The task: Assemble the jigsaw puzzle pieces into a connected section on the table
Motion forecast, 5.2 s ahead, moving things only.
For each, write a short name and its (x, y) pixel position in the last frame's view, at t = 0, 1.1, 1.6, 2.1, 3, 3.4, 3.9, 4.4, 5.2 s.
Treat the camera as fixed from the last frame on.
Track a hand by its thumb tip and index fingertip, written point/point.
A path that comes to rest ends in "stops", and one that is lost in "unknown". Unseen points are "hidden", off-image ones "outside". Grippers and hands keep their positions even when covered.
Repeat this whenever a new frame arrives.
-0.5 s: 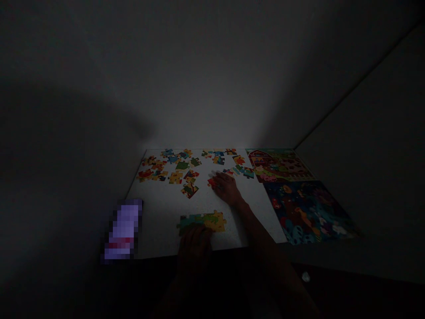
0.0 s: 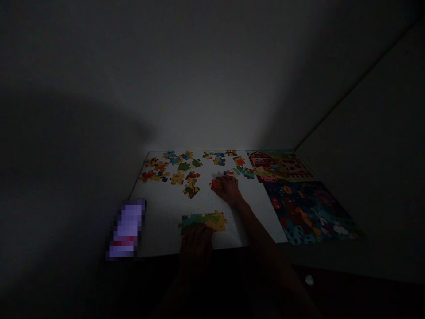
left hand: (207, 238)/(211, 230) (207, 239)/(212, 230) (206, 239)/(212, 230) (207, 240)/(213, 231) (204, 239)/(211, 229) (204, 238)/(211, 229) (199, 240)/(206, 231) (185, 225)/(184, 214) (187, 224)/(186, 214)
right hand: (213, 188)/(215, 179) (218, 184)/(218, 181) (226, 179)/(221, 179) unknown

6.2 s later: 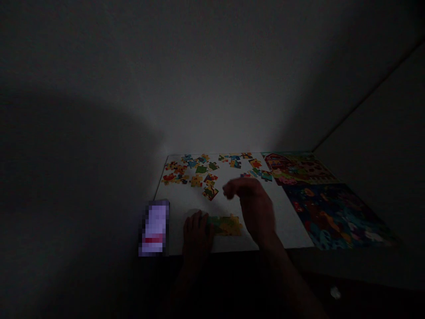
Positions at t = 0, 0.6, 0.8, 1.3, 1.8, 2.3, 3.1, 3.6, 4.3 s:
yellow and dark red puzzle piece: (211, 180) (211, 180) (212, 179) (227, 178) (236, 186) (241, 190) (248, 200) (248, 200) (250, 195)
right hand: (225, 182)/(220, 176) (212, 184)/(216, 178) (213, 183)/(217, 177) (230, 174)/(235, 175) (240, 180)/(239, 179) (242, 186)/(236, 185) (247, 199)/(244, 192) (247, 204)/(251, 194) (255, 201)/(252, 193)

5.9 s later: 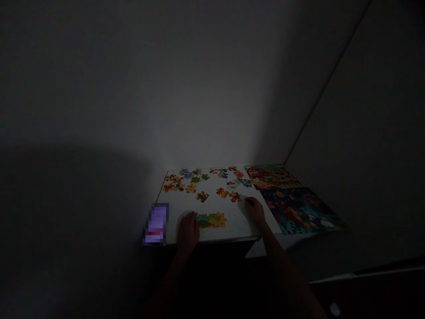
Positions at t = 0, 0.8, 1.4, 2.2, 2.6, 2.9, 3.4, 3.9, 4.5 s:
orange and green puzzle piece: (239, 175) (239, 175) (239, 175) (239, 175) (239, 175) (239, 175) (239, 171) (232, 185) (233, 188)
left hand: (194, 222)/(197, 215) (206, 226)/(204, 215) (203, 228)/(206, 219) (200, 228)/(206, 224) (200, 228)/(202, 219) unknown

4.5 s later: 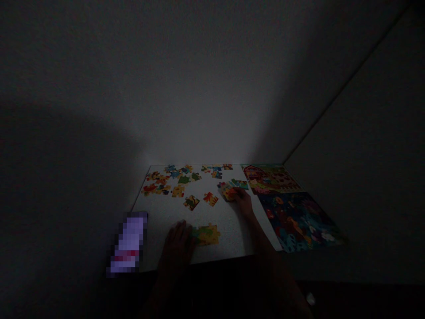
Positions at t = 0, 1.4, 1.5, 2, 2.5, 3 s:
orange and green puzzle piece: (229, 192) (218, 185) (213, 185) stops
right hand: (232, 193)/(233, 189) (219, 181)/(219, 181) (216, 181)/(216, 180) (213, 187)/(211, 182) (211, 205)/(215, 196) (213, 205)/(218, 200)

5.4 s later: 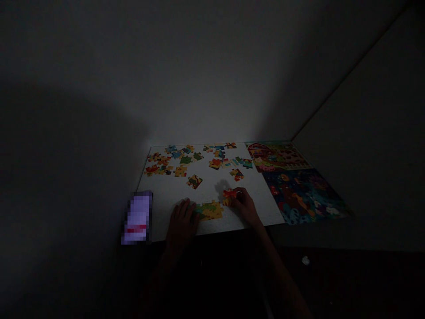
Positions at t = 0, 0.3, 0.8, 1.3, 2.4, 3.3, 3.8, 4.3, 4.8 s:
red and yellow striped puzzle piece: hidden (230, 198) (230, 204) (227, 208) stops

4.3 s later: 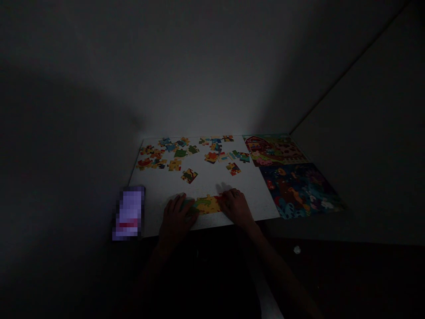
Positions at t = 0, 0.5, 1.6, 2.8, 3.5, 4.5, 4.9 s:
orange and green puzzle piece: (212, 157) (212, 157) (212, 157) (212, 157) (212, 157) (217, 157) (226, 161)
left hand: (195, 213)/(193, 202) (194, 212)/(191, 198) (191, 211)/(190, 200) (190, 210)/(190, 200) (191, 210)/(190, 199) (222, 223)/(226, 213) (223, 223)/(227, 210)
right hand: (220, 201)/(221, 197) (239, 192)/(235, 189) (235, 192)/(232, 190) (226, 173)/(223, 171) (210, 161)/(217, 153) (218, 159)/(218, 156) (228, 164)/(230, 161)

